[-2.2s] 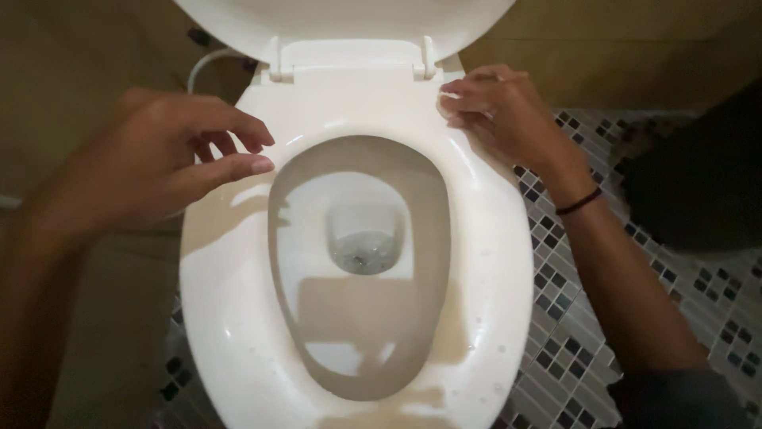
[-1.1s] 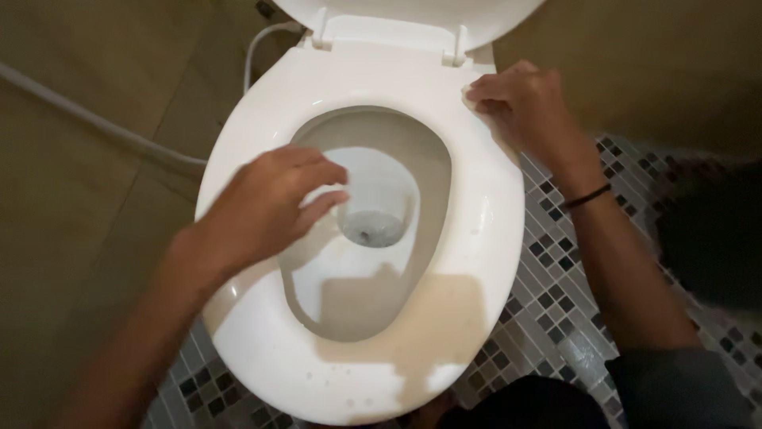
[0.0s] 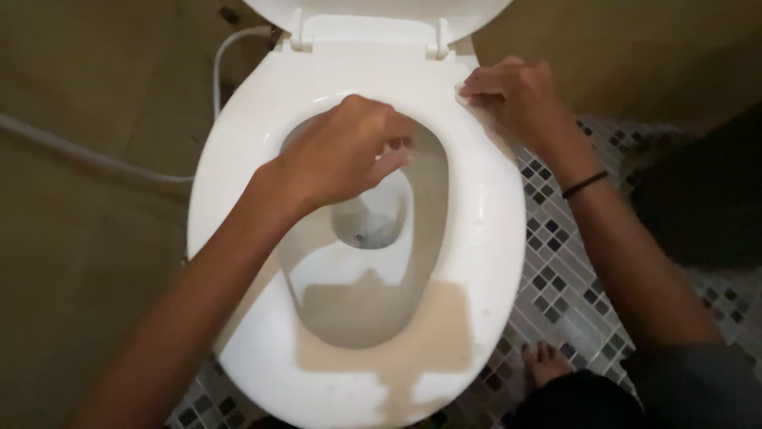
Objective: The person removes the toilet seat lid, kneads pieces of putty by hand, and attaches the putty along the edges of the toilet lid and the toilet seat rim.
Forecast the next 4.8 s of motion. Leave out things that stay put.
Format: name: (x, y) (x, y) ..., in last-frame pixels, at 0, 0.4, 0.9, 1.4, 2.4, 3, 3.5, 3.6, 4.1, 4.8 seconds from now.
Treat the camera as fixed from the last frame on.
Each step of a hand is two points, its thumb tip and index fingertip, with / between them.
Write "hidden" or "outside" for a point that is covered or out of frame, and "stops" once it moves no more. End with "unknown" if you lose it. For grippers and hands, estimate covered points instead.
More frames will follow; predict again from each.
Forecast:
small piece of white putty: (461, 93) (445, 86) (457, 73) (464, 85) (459, 81) (454, 75) (443, 70) (442, 75) (447, 95) (431, 74)
left hand: (404, 159)/(404, 148) (429, 108)/(429, 87) (451, 76)/(449, 62) (464, 83)/(456, 70) (456, 83)/(445, 60) (437, 68)/(443, 43) (427, 45)/(424, 35) (427, 54)/(424, 38) (433, 82)/(428, 63) (419, 61)/(411, 42)
right hand: (470, 94)/(466, 85) (456, 88)/(449, 73) (468, 69)/(458, 60) (473, 86)/(468, 74) (468, 83)/(466, 72) (462, 73)/(459, 67) (459, 64)/(451, 63) (458, 66)/(450, 63) (459, 86)/(459, 80) (439, 72)/(440, 67)

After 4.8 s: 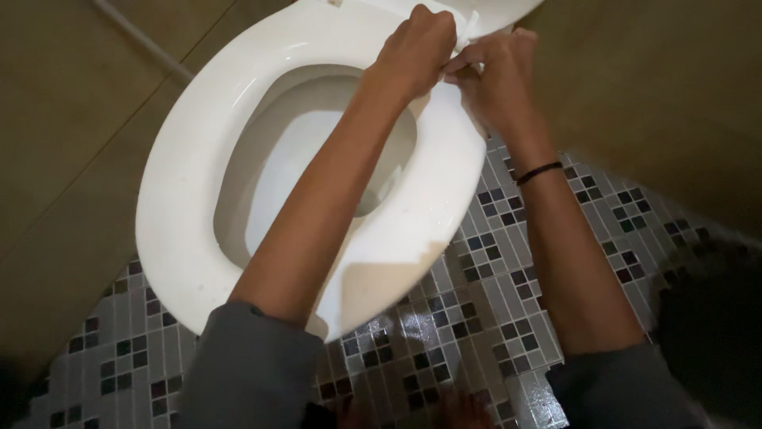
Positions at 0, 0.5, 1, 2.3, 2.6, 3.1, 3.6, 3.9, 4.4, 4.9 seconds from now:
small piece of white putty: (444, 75) (430, 110) (423, 98) (422, 129) (431, 108) (448, 126) (464, 130) (471, 120) stops
left hand: (442, 61)/(439, 38) (426, 109)/(414, 95) (424, 93)/(409, 85) (412, 129)/(409, 117) (424, 107)/(419, 92) (438, 118)/(436, 107) (453, 127)/(455, 108) (457, 118)/(455, 105) (457, 107)/(455, 102) (456, 99)/(454, 98)
right hand: (448, 74)/(448, 68) (435, 104)/(431, 93) (431, 94)/(427, 83) (430, 130)/(427, 114) (440, 110)/(435, 98) (459, 123)/(452, 110) (473, 129)/(470, 123) (479, 122)/(476, 114) (479, 118)/(477, 112) (480, 115)/(478, 105)

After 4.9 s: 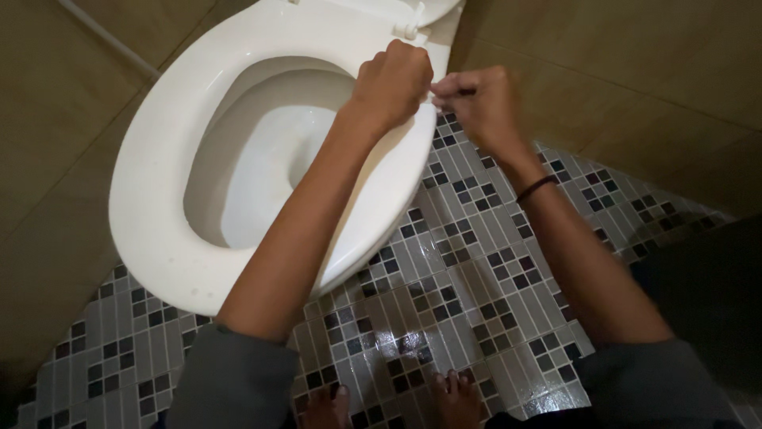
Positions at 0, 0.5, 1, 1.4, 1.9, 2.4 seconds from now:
small piece of white putty: (430, 97) (430, 108) (431, 102) (428, 121) (429, 103) (424, 124)
left hand: (415, 83)/(413, 82) (414, 95)/(412, 96) (411, 93)/(413, 91) (409, 113)/(410, 113) (403, 101)/(409, 94) (402, 113)/(400, 109)
right hand: (439, 96)/(435, 86) (440, 109)/(435, 98) (442, 106)/(437, 95) (439, 126)/(433, 115) (443, 106)/(433, 95) (435, 136)/(425, 113)

